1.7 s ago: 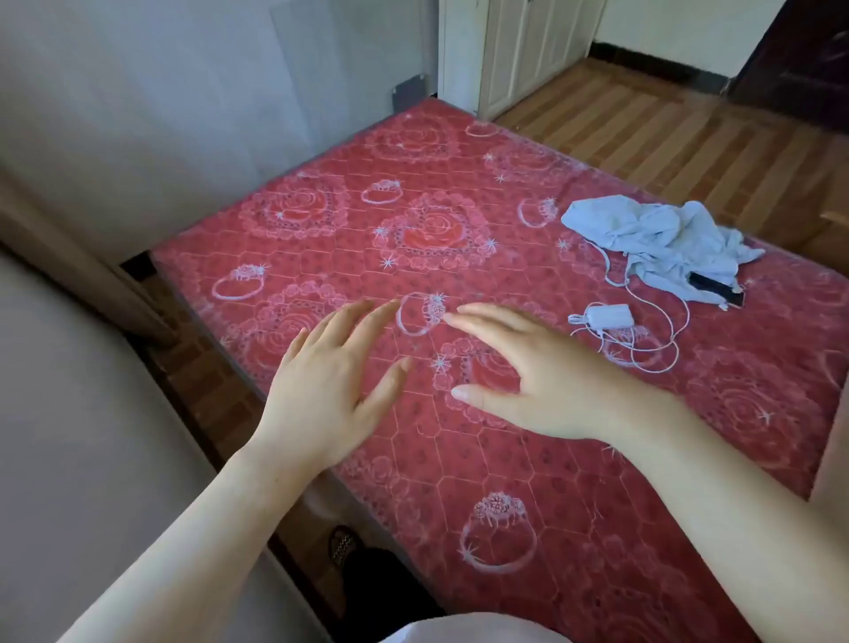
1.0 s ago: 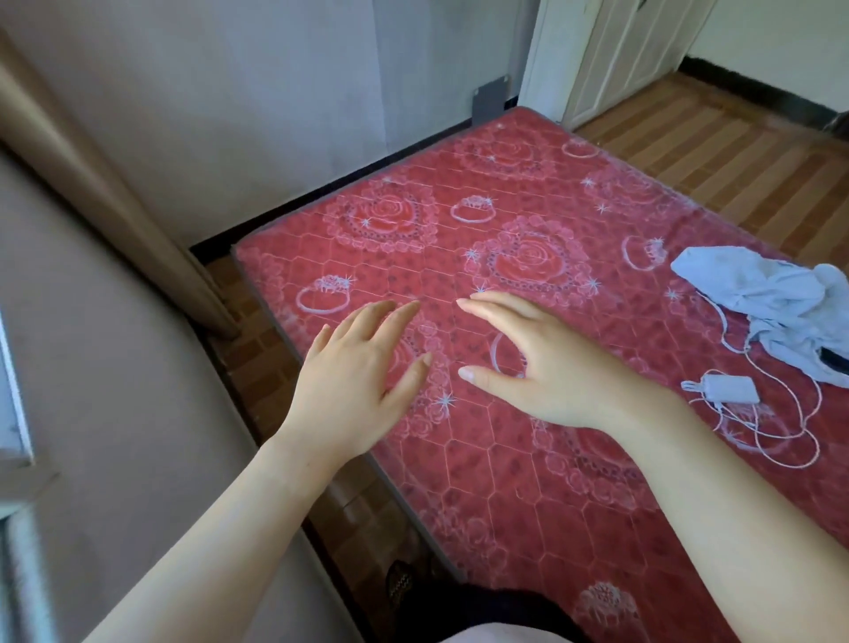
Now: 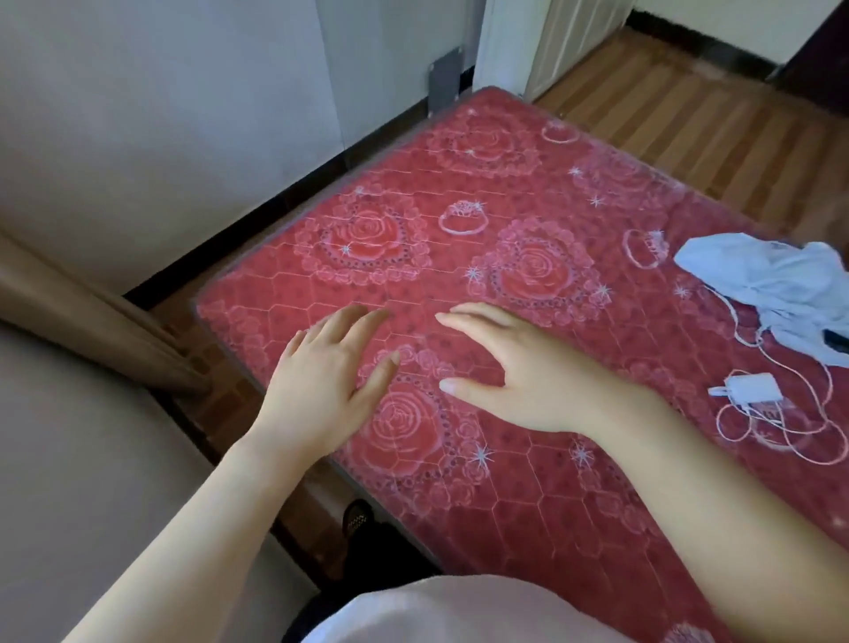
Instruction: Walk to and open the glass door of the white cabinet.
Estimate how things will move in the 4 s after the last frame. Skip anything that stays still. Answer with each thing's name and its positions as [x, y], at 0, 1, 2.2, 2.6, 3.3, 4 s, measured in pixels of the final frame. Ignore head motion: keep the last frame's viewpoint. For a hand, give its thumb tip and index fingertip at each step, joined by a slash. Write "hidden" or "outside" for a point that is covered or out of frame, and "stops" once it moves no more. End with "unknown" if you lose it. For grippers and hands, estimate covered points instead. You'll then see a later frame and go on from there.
left hand: [401, 350]/[389, 307] [334, 257]/[339, 230] [123, 96]/[157, 96] [56, 22]/[96, 27] outside outside
right hand: [441, 380]/[432, 309] [367, 259]/[373, 215] [139, 109]/[172, 86] [60, 43]/[103, 21] outside outside

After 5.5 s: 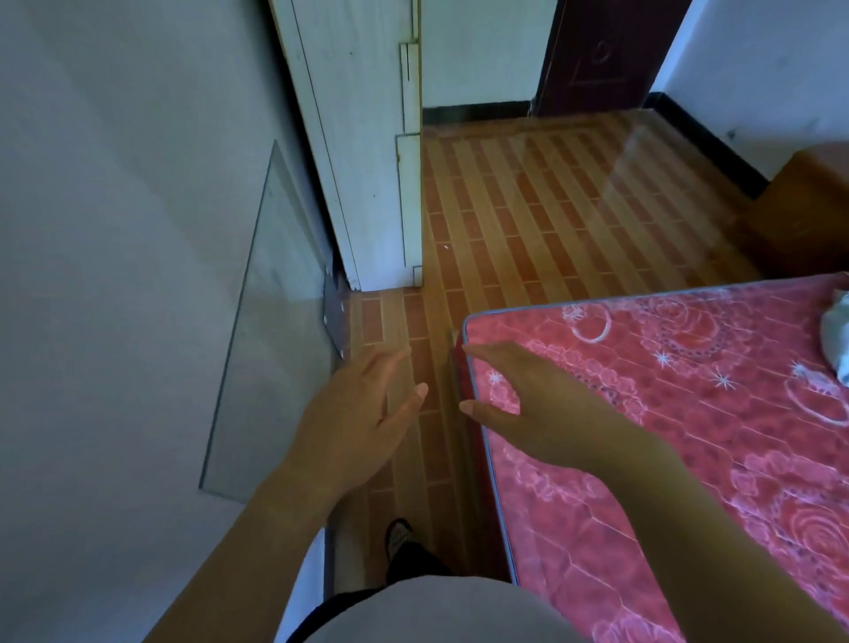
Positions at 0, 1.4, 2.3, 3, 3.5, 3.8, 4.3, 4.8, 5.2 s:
left hand: [428, 386]/[415, 343] [421, 54]/[424, 64] [553, 16]/[557, 22] outside outside outside outside outside outside
right hand: [460, 402]/[456, 339] [436, 75]/[443, 55] [562, 31]/[572, 24] outside outside outside outside outside outside

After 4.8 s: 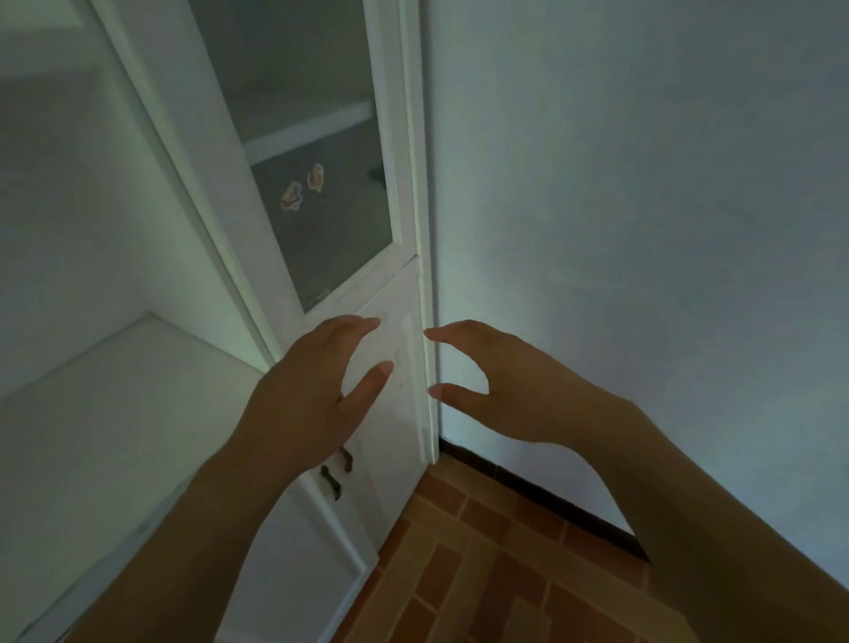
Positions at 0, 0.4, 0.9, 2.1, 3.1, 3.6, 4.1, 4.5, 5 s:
white-framed glass cabinet door: [299, 119] [299, 119] [299, 119] [299, 119] [299, 119] [299, 119] outside outside outside
left hand: [391, 364]/[381, 316] [316, 221]/[294, 185] [231, 38]/outside outside outside outside outside outside outside
right hand: [428, 384]/[420, 323] [343, 230]/[326, 187] [258, 43]/outside outside outside outside outside outside outside

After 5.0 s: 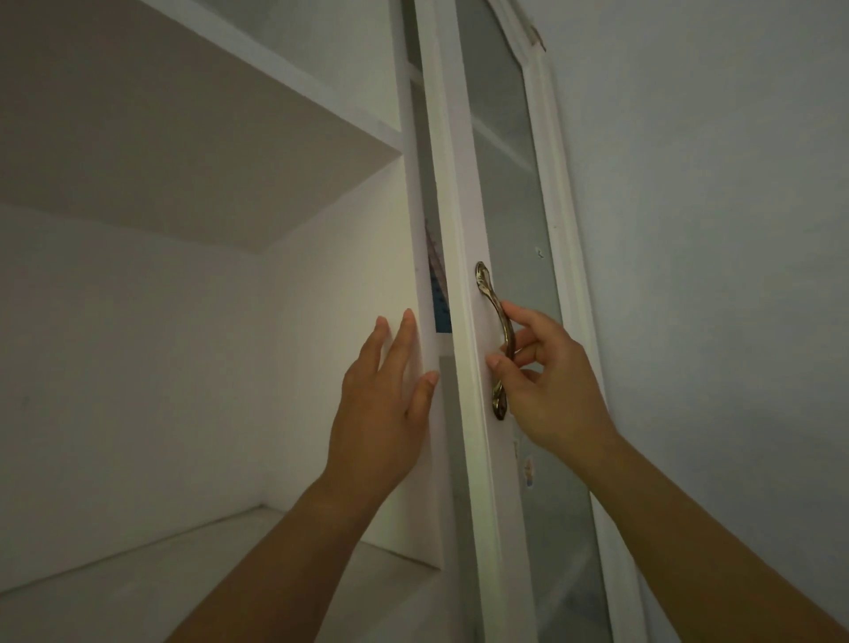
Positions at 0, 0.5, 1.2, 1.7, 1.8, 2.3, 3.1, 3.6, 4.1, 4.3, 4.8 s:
white-framed glass cabinet door: [519, 292] [529, 296] [559, 303] [600, 305] [616, 304] [678, 281] [749, 297] [741, 299] [726, 306] [731, 309] [724, 316]
left hand: [440, 369]/[409, 308] [438, 371]/[408, 310] [494, 379]/[467, 309] [639, 359]/[614, 296] [675, 344]/[642, 278] [815, 352]/[769, 291] outside outside outside outside outside
right hand: [486, 348]/[498, 296] [523, 345]/[528, 297] [589, 334]/[594, 279] [657, 337]/[657, 275] [684, 334]/[681, 273] outside outside outside outside outside outside

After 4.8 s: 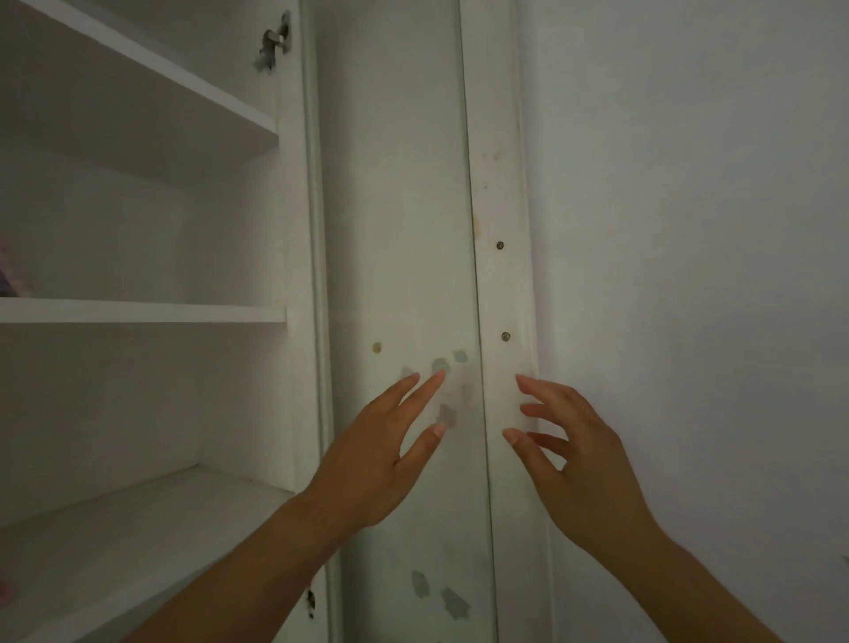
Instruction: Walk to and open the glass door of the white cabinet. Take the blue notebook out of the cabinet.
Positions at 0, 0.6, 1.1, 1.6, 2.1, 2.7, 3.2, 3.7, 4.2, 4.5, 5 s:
blue spiral notebook: [9, 276] [9, 276] [9, 276] [9, 276] outside outside [60, 204] [98, 208] [84, 435] [148, 575] outside
left hand: [446, 429]/[446, 371] [113, 492]/[161, 433] outside/[42, 303] outside outside outside outside outside outside outside outside
right hand: [507, 434]/[514, 380] [181, 487]/[195, 428] [80, 349]/[97, 303] [34, 264]/[48, 223] outside outside [105, 209]/[120, 172] [151, 231]/[172, 180] [147, 443]/[157, 387] [218, 582]/[225, 521] outside

